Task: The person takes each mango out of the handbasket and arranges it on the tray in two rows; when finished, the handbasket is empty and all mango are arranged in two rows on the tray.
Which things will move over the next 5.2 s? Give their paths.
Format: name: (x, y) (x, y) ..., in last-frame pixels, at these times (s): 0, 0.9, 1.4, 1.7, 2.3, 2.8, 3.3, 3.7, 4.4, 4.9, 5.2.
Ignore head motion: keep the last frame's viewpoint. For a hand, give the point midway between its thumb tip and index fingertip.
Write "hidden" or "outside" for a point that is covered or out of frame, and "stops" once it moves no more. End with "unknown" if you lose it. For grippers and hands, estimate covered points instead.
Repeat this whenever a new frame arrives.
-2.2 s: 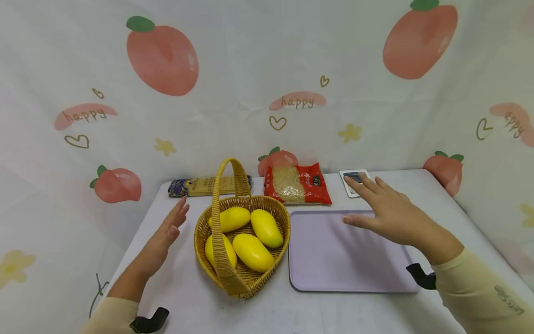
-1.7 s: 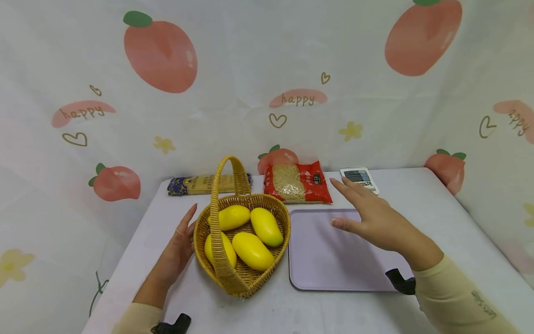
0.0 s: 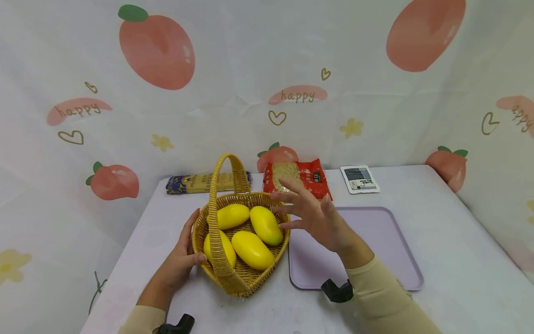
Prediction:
yellow mango: (252, 250) (252, 250) (252, 250) (250, 250) (247, 251) (243, 248) (248, 236) (262, 232) (292, 224) (312, 208) (320, 203)
right hand: (295, 187) (239, 226) (231, 253) (232, 250) (233, 249) (234, 246) (239, 235) (253, 231) (283, 222) (306, 205) (314, 201)

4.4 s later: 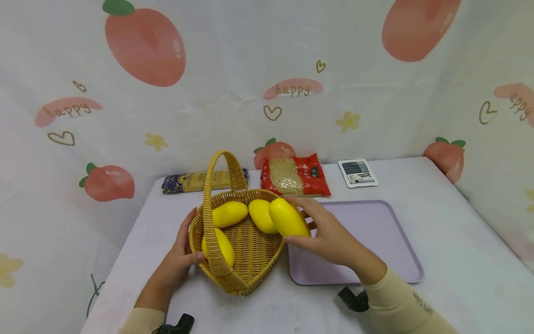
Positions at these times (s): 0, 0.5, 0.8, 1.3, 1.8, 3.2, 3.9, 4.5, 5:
yellow mango: (290, 220) (310, 203) (318, 198) (321, 202) (323, 213) stops
right hand: (281, 218) (304, 201) (312, 196) (315, 198) (317, 207) (318, 206) (322, 194) (331, 179) (330, 176)

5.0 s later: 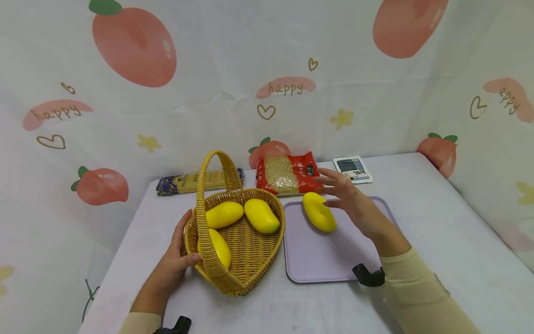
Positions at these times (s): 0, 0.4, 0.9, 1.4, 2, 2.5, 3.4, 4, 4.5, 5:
yellow mango: (262, 216) (262, 216) (262, 216) (262, 216) (262, 216) (255, 215) (250, 213) (246, 208) (255, 213) (280, 218)
right hand: (324, 174) (315, 181) (297, 195) (264, 203) (237, 207) (239, 218) (243, 215) (239, 207) (248, 211) (274, 217)

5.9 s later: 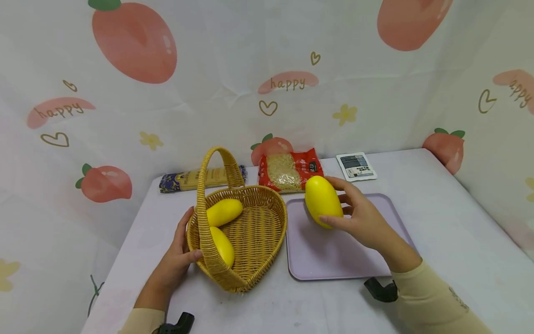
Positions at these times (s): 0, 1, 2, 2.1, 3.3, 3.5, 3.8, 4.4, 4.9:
yellow mango: (323, 201) (361, 184) (353, 204) stops
right hand: (321, 197) (360, 182) (350, 203) (350, 202) (356, 196) (360, 192) (364, 183) (371, 169) (346, 180)

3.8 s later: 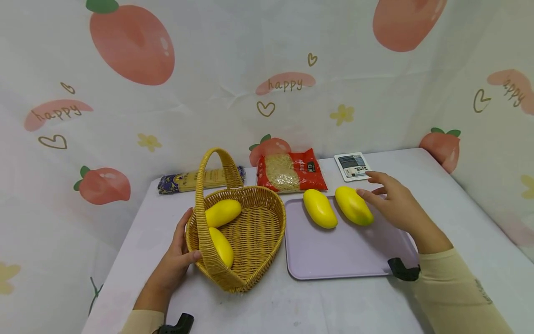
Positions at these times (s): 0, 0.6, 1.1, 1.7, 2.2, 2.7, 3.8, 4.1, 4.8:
right hand: (361, 182) (368, 169) (344, 180) (313, 197) (276, 205) (247, 199) (205, 245) (207, 251) (212, 247)

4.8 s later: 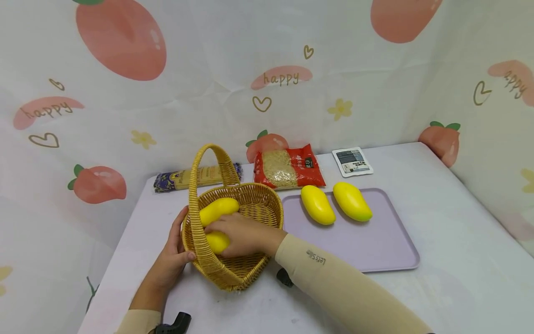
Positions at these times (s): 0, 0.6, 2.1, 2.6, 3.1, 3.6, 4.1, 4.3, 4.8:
yellow mango: (218, 242) (221, 231) (285, 230) (309, 238) (322, 239) (325, 249) stops
right hand: (208, 245) (211, 234) (274, 230) (301, 237) (314, 238) (319, 252) (322, 246) stops

